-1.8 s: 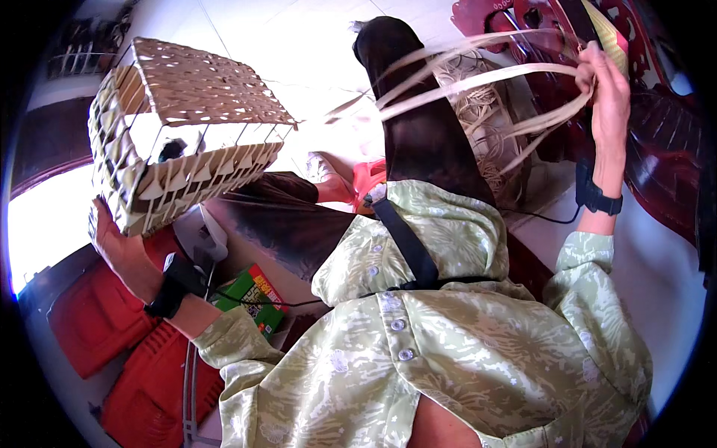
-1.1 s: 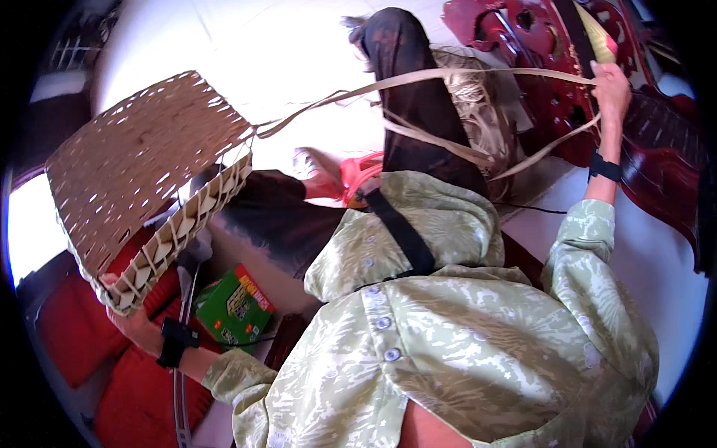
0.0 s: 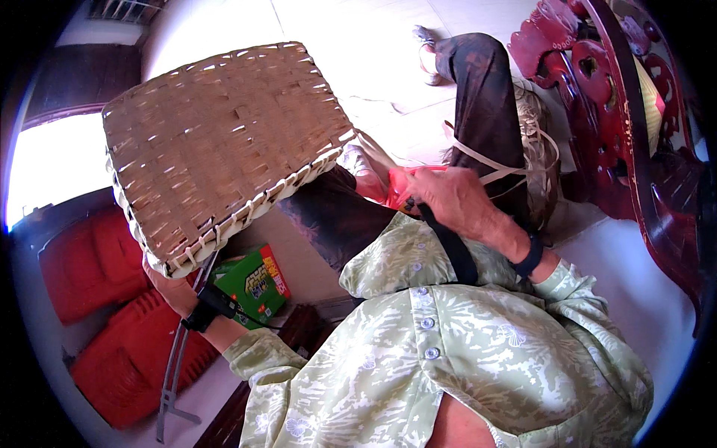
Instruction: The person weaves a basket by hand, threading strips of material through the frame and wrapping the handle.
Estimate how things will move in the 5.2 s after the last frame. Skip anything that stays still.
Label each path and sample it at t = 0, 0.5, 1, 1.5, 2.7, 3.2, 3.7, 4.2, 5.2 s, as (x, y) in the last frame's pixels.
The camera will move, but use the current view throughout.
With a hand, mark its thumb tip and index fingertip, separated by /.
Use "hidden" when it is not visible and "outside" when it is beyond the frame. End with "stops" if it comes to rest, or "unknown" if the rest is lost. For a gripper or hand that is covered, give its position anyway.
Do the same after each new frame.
woven basket with brown wrapped handle: (224, 155) (211, 146) (201, 142) (231, 136) (390, 205) (390, 210) (390, 208) (385, 214) (384, 214)
long narrow tan weaving strip: (448, 168) (445, 242) (476, 293) (505, 154) hidden hidden hidden hidden hidden
left hand: (172, 256)/(155, 247) (158, 229)/(151, 217) (142, 217)/(139, 203) (140, 215)/(144, 199) (313, 177)/(315, 171) (312, 181)/(317, 184) (314, 180)/(321, 178) (310, 171)/(316, 172) (307, 172)/(324, 177)
right hand: (414, 191)/(421, 185) (382, 299)/(407, 286) (467, 348)/(492, 314) (599, 131)/(596, 130) (469, 141)/(474, 115) (357, 94)/(369, 72) (325, 126)/(336, 128) (342, 165)/(347, 136) (328, 150)/(362, 142)

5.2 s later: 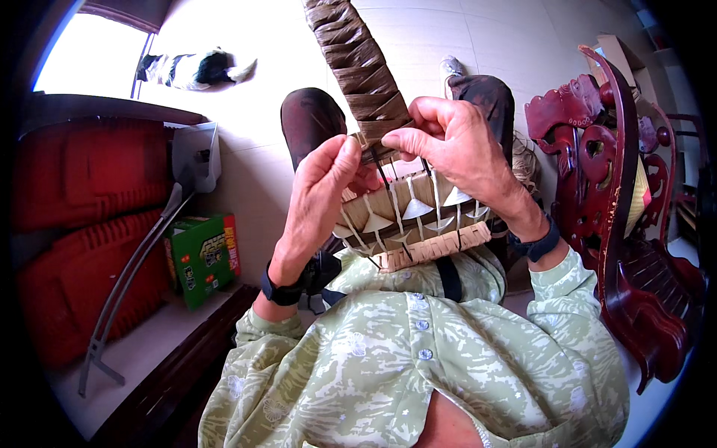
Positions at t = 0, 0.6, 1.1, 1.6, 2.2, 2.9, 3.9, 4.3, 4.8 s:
woven basket with brown wrapped handle: (412, 204) (410, 208) (408, 210) (426, 195) (424, 187) (422, 185) (419, 180) (414, 194) (386, 184)
long narrow tan weaving strip: hidden hidden hidden (510, 210) (495, 221) (481, 201) (477, 199) (478, 191) (525, 193)
left hand: (363, 147)/(370, 157) (353, 168)/(360, 161) (382, 152)/(374, 157) (379, 148)/(383, 156) (360, 155)/(362, 155) (353, 154)/(360, 153) (343, 168)/(346, 164) (326, 163)/(329, 157) (307, 152)/(309, 149)
right hand: (389, 137)/(411, 142) (393, 138)/(406, 141) (389, 136)/(402, 137) (468, 93)/(462, 89) (516, 186)/(509, 190) (483, 177)/(480, 180) (480, 178)/(476, 183) (478, 172)/(471, 178) (474, 177)/(471, 179)

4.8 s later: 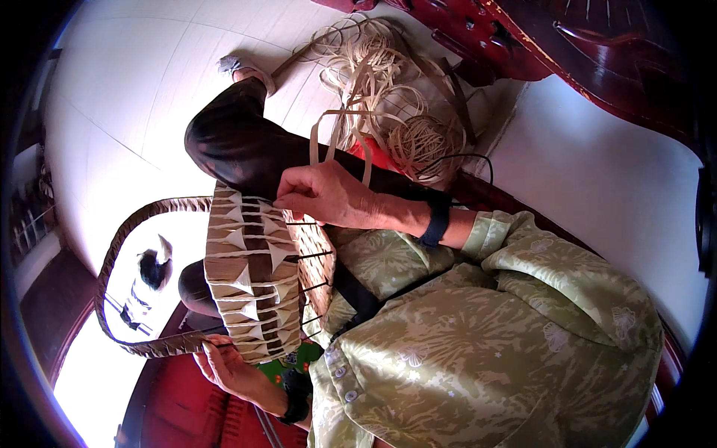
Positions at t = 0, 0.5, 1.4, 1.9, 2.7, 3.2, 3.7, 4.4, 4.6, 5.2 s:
woven basket with brown wrapped handle: (260, 274) (266, 271) (266, 272) (271, 271) (272, 271) (260, 277) (257, 277) (265, 263) (269, 273) (268, 295)
long narrow tan weaving strip: (334, 146) (327, 180) (348, 193) stops
wide dark brown leaf strip: (446, 87) (446, 87) (446, 87) (446, 87) (446, 87) (446, 87) (458, 83) (277, 404) (328, 382) (260, 161)
left hand: (206, 347)/(206, 338) (208, 346)/(210, 339) (207, 346)/(208, 337) (213, 345)/(208, 335) (213, 341)/(212, 332) (207, 347)/(208, 337) (201, 345)/(206, 341) (226, 340)/(213, 329) (211, 330)/(214, 330) (215, 332)/(216, 326)
right hand: (283, 203)/(288, 200) (289, 149)/(289, 139) (389, 175)/(393, 169) (390, 175)/(392, 170) (375, 163)/(378, 161) (371, 148)/(376, 147) (427, 111)/(445, 98) (306, 367)/(296, 365) (343, 361)/(349, 343) (428, 61)/(432, 44)

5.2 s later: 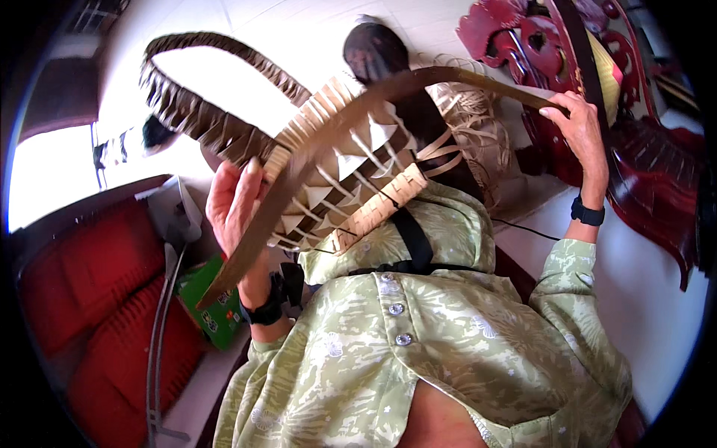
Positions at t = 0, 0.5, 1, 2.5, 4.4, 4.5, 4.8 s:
woven basket with brown wrapped handle: (336, 174) (319, 195) (319, 178) (305, 190) (306, 194) (303, 194) (318, 172)
wide dark brown leaf strip: (414, 78) (231, 187) (280, 118) (302, 96) (229, 173) (231, 172) (234, 79)
left hand: (241, 168)/(246, 165) (256, 163)/(262, 170) (286, 165)/(273, 161) (235, 176)/(239, 160) (267, 143)/(276, 130) (268, 142)/(278, 130) (280, 130)/(289, 122)
right hand: (548, 110)/(553, 104) (290, 177)/(279, 122) (346, 86)/(338, 74) (255, 141)/(255, 119) (284, 132)/(260, 118) (285, 131)/(261, 115) (286, 84)/(296, 75)

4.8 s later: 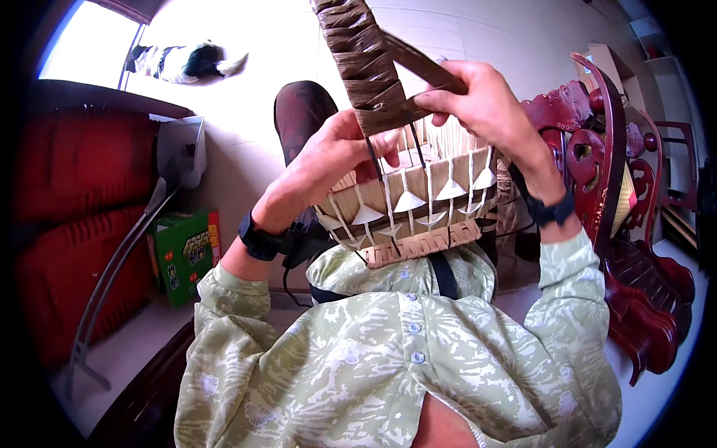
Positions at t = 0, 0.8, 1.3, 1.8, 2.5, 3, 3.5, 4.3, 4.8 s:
woven basket with brown wrapped handle: (409, 190) (392, 202) (393, 201) (402, 206) (404, 185) (396, 196) (401, 194) (410, 183) (412, 186)
wide dark brown leaf strip: (431, 76) (382, 152) (393, 140) (371, 90) (449, 54) (360, 113) (389, 114) (479, 123) (449, 98)
left hand: (396, 136)/(401, 133) (391, 136)/(402, 137) (390, 140)/(393, 143) (373, 137)/(363, 103) (354, 116)/(373, 142) (349, 119)/(379, 124) (315, 92)/(371, 91) (385, 97)/(393, 99) (389, 102)/(394, 108)
right hand: (421, 100)/(426, 96) (405, 146)/(406, 114) (400, 142)/(405, 129) (358, 136)/(360, 142) (418, 88)/(415, 70) (408, 109)/(397, 87) (426, 102)/(429, 74) (591, 63)/(573, 64) (475, 99)/(465, 83)

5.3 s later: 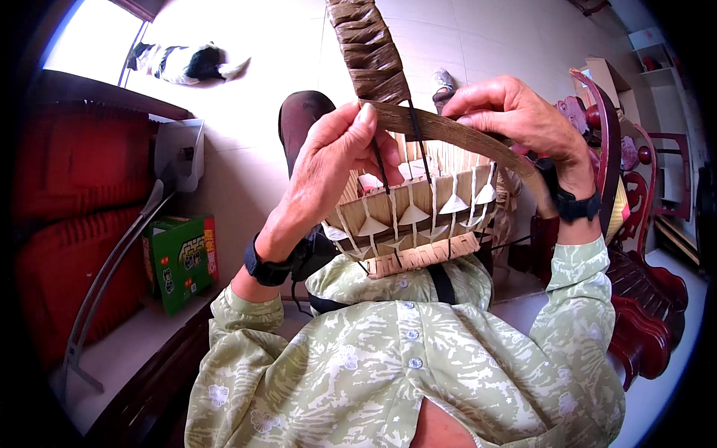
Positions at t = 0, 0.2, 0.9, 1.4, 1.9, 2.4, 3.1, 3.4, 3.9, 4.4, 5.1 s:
woven basket with brown wrapped handle: (412, 202) (413, 200) (413, 197) (413, 201) (413, 203) (413, 201) (414, 205) (411, 203) (413, 202) (387, 213) (392, 204)
wide dark brown leaf strip: (459, 134) (462, 134) (461, 132) (442, 134) (400, 120) (424, 120) (415, 117) (427, 113) (426, 115) (403, 129) (404, 130)
left hand: (372, 108)/(393, 132) (365, 108)/(391, 125) (361, 109)/(385, 122) (367, 122)/(385, 130) (369, 117)/(380, 118) (380, 126)/(384, 122) (382, 136)/(378, 118) (370, 109)/(382, 108) (377, 107)/(380, 119) (380, 110)/(383, 115) (401, 134)/(392, 130)
right hand: (461, 122)/(443, 115) (450, 117)/(433, 112) (433, 112)/(418, 109) (428, 106)/(427, 106) (417, 119)/(425, 103) (432, 118)/(432, 117) (418, 108)/(423, 123) (424, 98)/(426, 119) (445, 113)/(464, 123) (392, 178)/(409, 170) (416, 186)/(416, 170)

